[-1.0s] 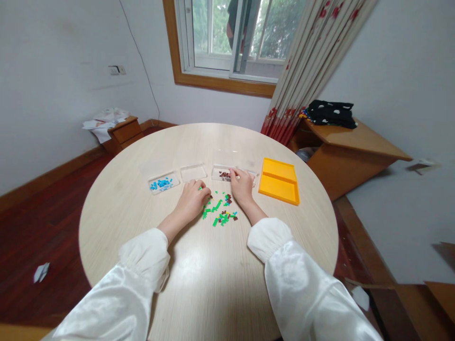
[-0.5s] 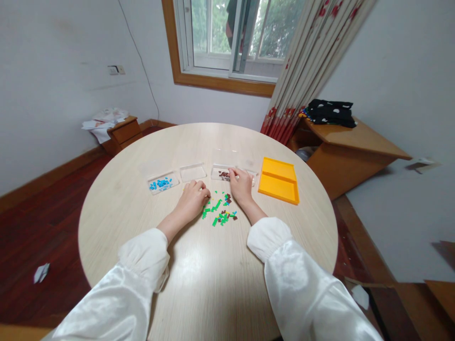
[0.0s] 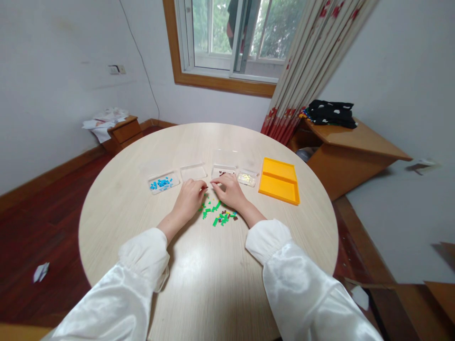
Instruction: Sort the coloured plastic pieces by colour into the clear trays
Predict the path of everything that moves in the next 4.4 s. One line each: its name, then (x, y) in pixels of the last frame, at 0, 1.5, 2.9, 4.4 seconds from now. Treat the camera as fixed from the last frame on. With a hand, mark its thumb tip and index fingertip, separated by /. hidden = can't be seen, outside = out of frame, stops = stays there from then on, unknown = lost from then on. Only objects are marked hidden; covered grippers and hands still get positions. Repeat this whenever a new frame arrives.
small brown plastic piece: hidden (228, 197) (207, 186) hidden
left hand: (205, 190)/(207, 191) (218, 203)/(227, 200) (205, 186)/(204, 192) (212, 198)/(216, 200)
right hand: (213, 184)/(209, 185) (231, 169)/(230, 169) (210, 186)/(209, 187) (228, 171)/(225, 172)

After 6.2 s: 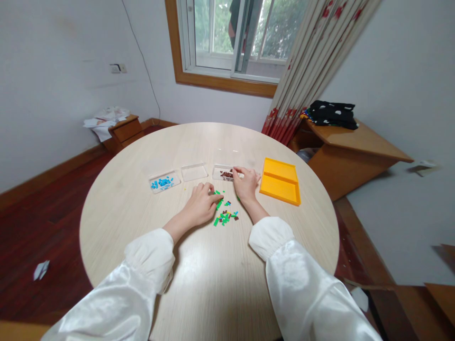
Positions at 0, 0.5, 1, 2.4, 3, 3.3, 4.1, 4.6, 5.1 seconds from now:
small brown plastic piece: (222, 198) (215, 198) (215, 200) (213, 184) (233, 169) hidden hidden hidden hidden
small brown plastic piece: (226, 205) (226, 205) (226, 205) (226, 205) (226, 205) (228, 203) (214, 198) (210, 194) (209, 187)
left hand: (215, 201)/(223, 199) (214, 198)/(216, 200) (215, 201)/(216, 203) (210, 188)/(213, 180) (215, 205)/(227, 199) (217, 207)/(230, 203) (211, 198)/(215, 200) (208, 192)/(211, 194) (207, 188)/(208, 190)
right hand: (235, 168)/(232, 169) (234, 170)/(231, 170) (233, 170)/(231, 170) (215, 183)/(213, 186) (232, 169)/(231, 171) (233, 169)/(231, 170) (233, 170)/(230, 171) (221, 177)/(218, 180) (211, 188)/(209, 189)

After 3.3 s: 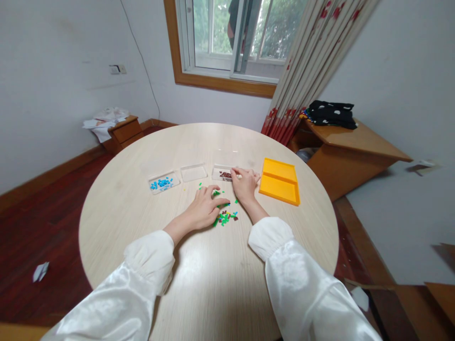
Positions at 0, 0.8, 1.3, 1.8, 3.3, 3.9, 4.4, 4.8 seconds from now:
small brown plastic piece: (227, 204) (214, 199) (210, 194) (208, 187) hidden hidden hidden hidden
small brown plastic piece: (225, 212) (225, 212) (225, 212) hidden (224, 209) (214, 197) (211, 197) (209, 195)
left hand: (216, 207)/(229, 203) (210, 198)/(214, 200) (207, 192)/(210, 194) (207, 188)/(207, 190) (217, 211)/(228, 210) (210, 198)/(216, 197) (210, 197)/(213, 199) (208, 196)/(211, 197)
right hand: (232, 169)/(230, 170) (232, 170)/(229, 171) (220, 178)/(218, 180) (210, 188)/(208, 190) (231, 171)/(229, 173) (230, 171)/(228, 172) (230, 171)/(228, 173) (227, 173)/(225, 174)

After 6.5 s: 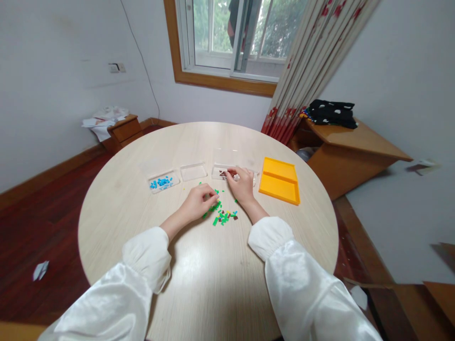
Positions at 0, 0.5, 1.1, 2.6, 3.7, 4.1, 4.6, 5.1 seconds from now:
small brown plastic piece: (223, 213) (224, 210) (218, 200) (206, 181) (233, 166) hidden hidden hidden
left hand: (216, 196)/(216, 200) (213, 206)/(225, 212) (215, 201)/(220, 203) (208, 181)/(207, 183) (217, 201)/(216, 206) (215, 217)/(221, 225) (213, 208)/(221, 212) (216, 213)/(222, 219)
right hand: (227, 172)/(226, 172) (231, 170)/(229, 167) (229, 171)/(227, 168) (208, 186)/(206, 182) (233, 171)/(231, 166) stops

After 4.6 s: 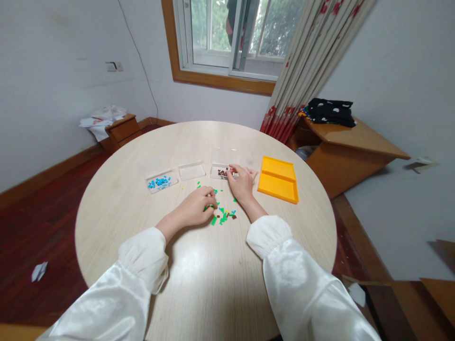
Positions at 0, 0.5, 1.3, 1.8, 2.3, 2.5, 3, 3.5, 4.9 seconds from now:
small brown plastic piece: (218, 217) (218, 217) (207, 188) (204, 185) (230, 167) hidden hidden hidden hidden
small brown plastic piece: (228, 215) (228, 215) (228, 215) (228, 215) (228, 215) (228, 215) (228, 214) (211, 198) (208, 197)
left hand: (210, 208)/(218, 212) (213, 213)/(220, 218) (208, 189)/(208, 190) (208, 184)/(202, 183) (205, 183)/(198, 194) (212, 192)/(213, 198) (215, 215)/(230, 217) (207, 198)/(212, 199) (208, 199)/(208, 201)
right hand: (229, 170)/(228, 166) (229, 170)/(227, 166) (217, 178)/(212, 178) (205, 186)/(203, 186) (232, 169)/(229, 167) (232, 169)/(232, 163) (232, 169)/(230, 164) stops

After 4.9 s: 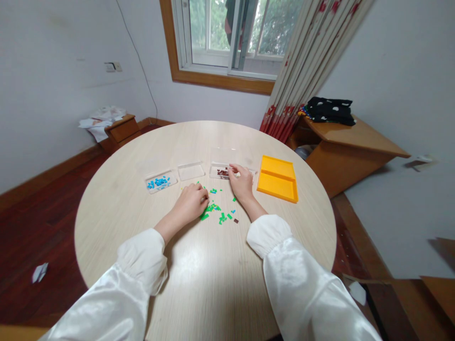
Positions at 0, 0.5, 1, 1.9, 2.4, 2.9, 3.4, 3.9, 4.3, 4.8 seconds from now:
small brown plastic piece: (208, 197) (204, 182) (213, 173) hidden hidden hidden hidden hidden hidden hidden
flat brown plastic tile: (236, 221) (236, 221) (236, 221) (238, 220) (213, 198) (210, 199) (203, 182) (218, 172) hidden hidden
left hand: (207, 198)/(208, 200) (203, 183)/(206, 186) (202, 180)/(202, 191) (231, 222)/(240, 224) (207, 198)/(214, 201) (207, 200)/(210, 203) (205, 185)/(201, 186) (196, 185)/(198, 186) (191, 191)/(198, 194) (199, 194)/(199, 196)
right hand: (230, 169)/(228, 166) (209, 183)/(206, 181) (216, 175)/(213, 176) (232, 167)/(230, 165) (232, 168)/(229, 165) (230, 169)/(228, 166) (207, 185)/(203, 183) (218, 174)/(216, 175) (230, 168)/(228, 166) (228, 170)/(225, 167)

